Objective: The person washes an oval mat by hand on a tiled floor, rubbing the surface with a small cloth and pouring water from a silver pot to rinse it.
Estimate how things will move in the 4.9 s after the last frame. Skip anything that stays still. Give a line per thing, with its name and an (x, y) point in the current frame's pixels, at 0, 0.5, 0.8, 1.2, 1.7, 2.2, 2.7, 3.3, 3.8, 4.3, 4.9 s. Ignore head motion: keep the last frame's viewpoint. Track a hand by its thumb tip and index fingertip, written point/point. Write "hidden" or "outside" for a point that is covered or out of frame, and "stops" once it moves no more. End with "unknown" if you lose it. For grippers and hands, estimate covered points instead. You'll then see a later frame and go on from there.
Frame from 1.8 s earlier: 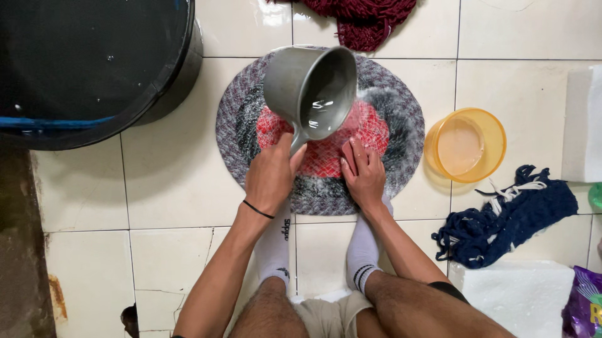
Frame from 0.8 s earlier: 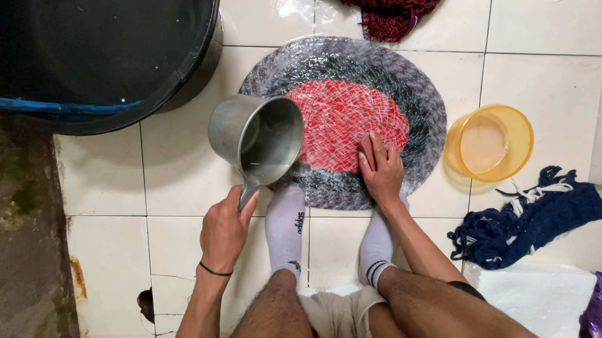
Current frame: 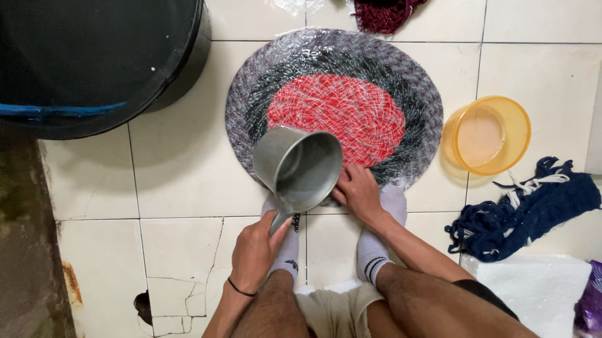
silver-grey pot with handle: (297, 167) (281, 164) (268, 161) (263, 160) (257, 161) (228, 166) (204, 158) (181, 144) (207, 129) (254, 112) (222, 145)
small pink scrubber: (342, 178) (387, 110) (338, 172) (390, 107) (387, 124) (308, 172) (332, 117) (334, 116) (332, 117) (292, 148) (322, 124)
left hand: (289, 223)/(276, 219) (276, 216)/(269, 218) (268, 211)/(265, 223) (267, 211)/(263, 225) (260, 215)/(258, 227) (241, 223)/(241, 237) (223, 211)/(222, 212) (214, 202)/(203, 194) (231, 197)/(221, 184) (256, 191)/(247, 171) (238, 203)/(235, 203)
right hand: (335, 187)/(335, 171) (376, 120)/(385, 99) (333, 187)/(327, 169) (376, 118)/(384, 96) (377, 135)/(377, 116) (306, 192)/(293, 178) (327, 128)/(329, 106) (328, 127)/(331, 105) (326, 128)/(330, 106) (293, 165)/(291, 152) (316, 141)/(317, 124)

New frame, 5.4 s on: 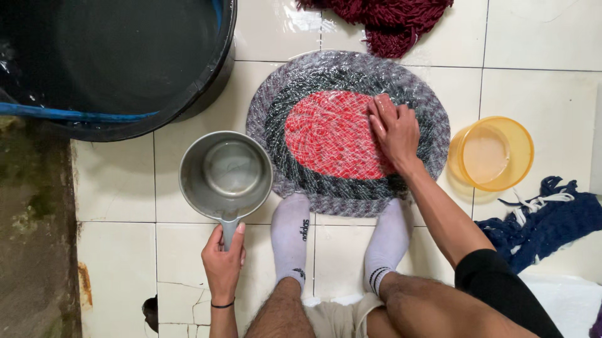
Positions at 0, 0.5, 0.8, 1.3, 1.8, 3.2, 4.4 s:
silver-grey pot with handle: (226, 176) (198, 182) (206, 182) (30, 71) (85, 17) (255, 63) (359, 93)
small pink scrubber: (380, 110) (382, 118) (357, 150) (385, 134) (386, 135) stops
left hand: (242, 226)/(243, 232) (221, 227)/(224, 235) (228, 228)/(230, 236) (131, 161)/(116, 159) (122, 84)/(118, 78) (244, 143)/(238, 158) (332, 157)/(325, 145)
right hand: (373, 118)/(379, 100) (373, 129)/(378, 112) (351, 163)/(354, 147) (377, 143)/(385, 124) (379, 141)/(388, 123) stops

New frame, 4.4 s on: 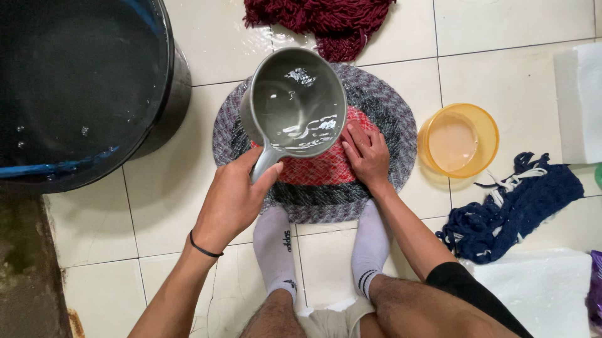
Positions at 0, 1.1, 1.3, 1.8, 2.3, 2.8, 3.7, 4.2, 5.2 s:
silver-grey pot with handle: (295, 102) (352, 103) (354, 97) (334, 77) (300, 65) (253, 61) (228, 156) (265, 184) (348, 139)
left hand: (278, 168)/(273, 156) (334, 157)/(327, 147) (338, 150)/(330, 140) (322, 136)/(312, 120) (290, 127)/(283, 114) (249, 126)/(239, 116) (217, 218)/(206, 198) (253, 240)/(244, 219) (331, 195)/(323, 179)
right hand: (344, 144)/(350, 126) (344, 146)/(353, 135) (345, 146)/(352, 133) (345, 144)/(352, 127) (345, 145)/(351, 128) (345, 146)/(350, 128) (342, 144)/(346, 127) (341, 145)/(345, 128) (360, 147)/(360, 137)

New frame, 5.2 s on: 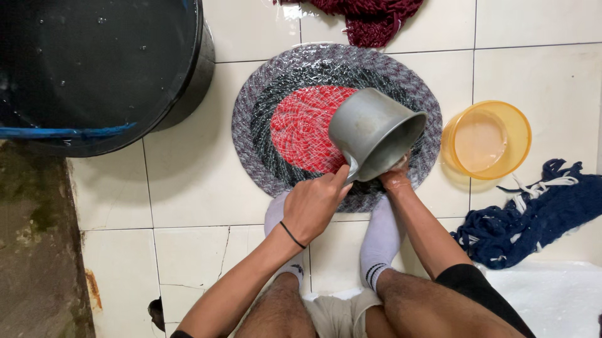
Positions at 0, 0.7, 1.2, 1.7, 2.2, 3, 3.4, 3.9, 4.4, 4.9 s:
silver-grey pot with handle: (374, 133) (377, 99) (357, 88) (280, 69) (248, 113) (174, 169) stops
small pink scrubber: hidden (379, 142) (378, 131) (376, 131) (373, 132) (337, 149) (344, 136) (315, 175) (348, 133) (312, 177)
left hand: (350, 189)/(343, 172) (354, 155)/(348, 143) (338, 145)/(332, 131) (277, 131)/(268, 117) (249, 163)/(234, 151) (193, 215)/(195, 212) (183, 225)/(164, 225) (311, 215)/(299, 182) (319, 216)/(315, 188) (312, 224)/(310, 194)
right hand: (382, 143)/(383, 132) (367, 140)/(377, 130) (369, 137)/(379, 117) (368, 138)/(377, 118) (367, 140)/(375, 118) (333, 162)/(330, 145) (339, 146)/(340, 126) (315, 190)/(303, 175) (343, 143)/(344, 123) (312, 190)/(299, 173)

